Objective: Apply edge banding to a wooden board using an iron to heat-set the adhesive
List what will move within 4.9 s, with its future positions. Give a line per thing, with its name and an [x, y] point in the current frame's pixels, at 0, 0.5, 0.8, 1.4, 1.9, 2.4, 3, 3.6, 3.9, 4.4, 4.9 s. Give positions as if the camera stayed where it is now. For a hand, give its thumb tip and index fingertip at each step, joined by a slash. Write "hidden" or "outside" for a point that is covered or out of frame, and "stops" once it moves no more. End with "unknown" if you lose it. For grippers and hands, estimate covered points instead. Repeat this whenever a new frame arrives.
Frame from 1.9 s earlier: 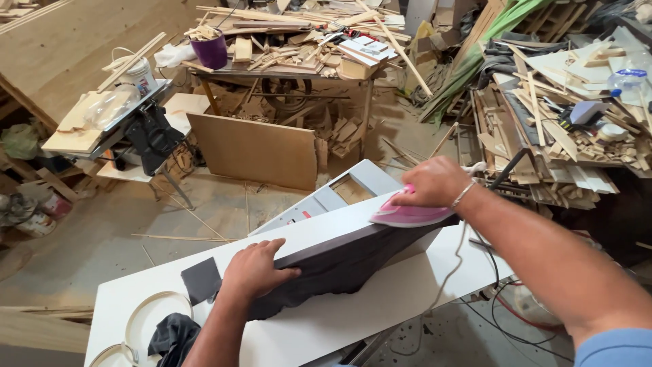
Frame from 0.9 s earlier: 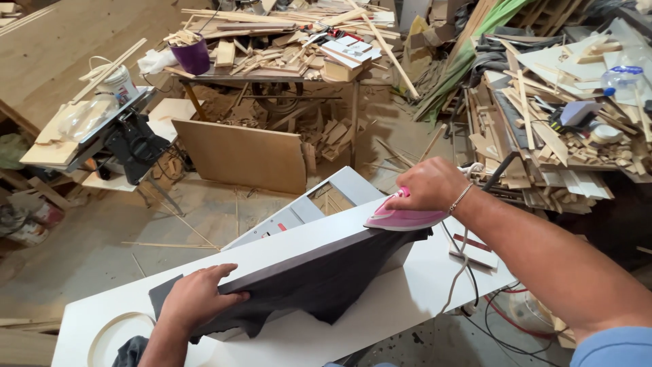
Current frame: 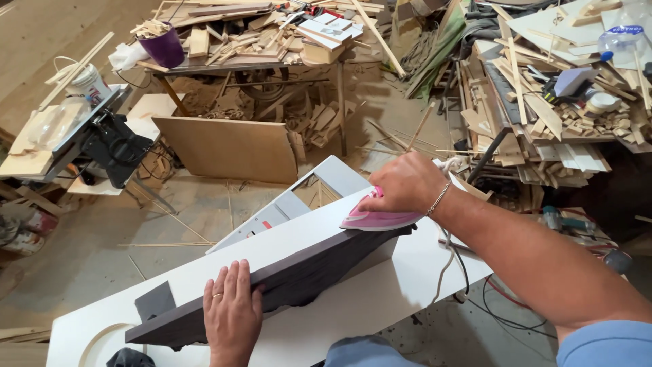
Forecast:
pink and white clothes iron: [383, 214] [382, 211] [383, 211] [387, 212] [428, 165] [413, 188] [413, 203] [412, 196] stops
long dark gray cloth: [290, 279] [288, 278] [290, 276] [292, 277] [295, 276] [294, 276] [292, 275] [293, 277] [296, 276] [305, 271] [302, 271]
right hand: [358, 209]/[390, 192] [356, 207]/[390, 191] [357, 205]/[389, 189] [358, 205]/[391, 190] [415, 154]/[428, 156] [405, 186]/[411, 194] [411, 231]/[410, 221] [417, 218]/[407, 214] [424, 207]/[415, 204] [435, 187]/[433, 191] [429, 185]/[428, 188]

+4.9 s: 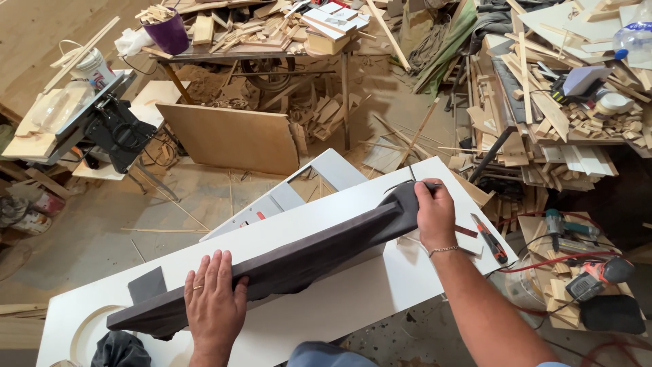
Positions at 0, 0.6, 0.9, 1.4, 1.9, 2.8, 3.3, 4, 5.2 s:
long dark gray cloth: [285, 265] [290, 263] [285, 266] [280, 270] [281, 269] [254, 285] [253, 285] [245, 286] [239, 292]
left hand: [244, 280]/[227, 253] [244, 281]/[226, 253] [244, 280]/[227, 254] [246, 279]/[228, 253] [246, 279]/[228, 253] [319, 247]/[326, 236] [318, 247]/[324, 237] [312, 250]/[326, 237] [309, 254]/[310, 243]
right hand: [420, 184]/[419, 187] [440, 191]/[438, 194] [426, 197]/[436, 191] [390, 214]/[387, 209] [384, 220]/[380, 209] [427, 204]/[425, 203] [405, 195]/[407, 199] [338, 245]/[342, 249] [380, 230]/[387, 208]

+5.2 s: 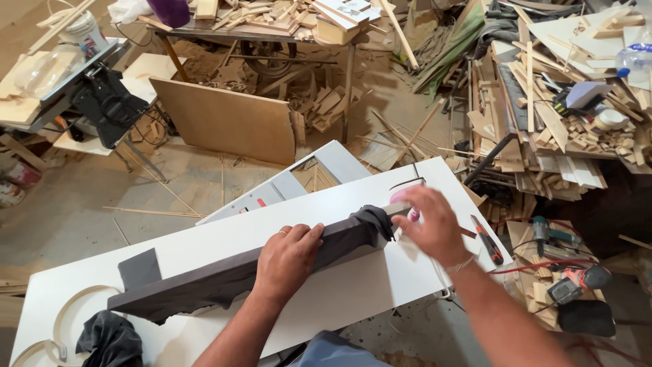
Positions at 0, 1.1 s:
left hand: [317, 241]/[320, 230] [235, 267]/[237, 240]
right hand: [389, 222]/[398, 200] [236, 291]/[236, 288]

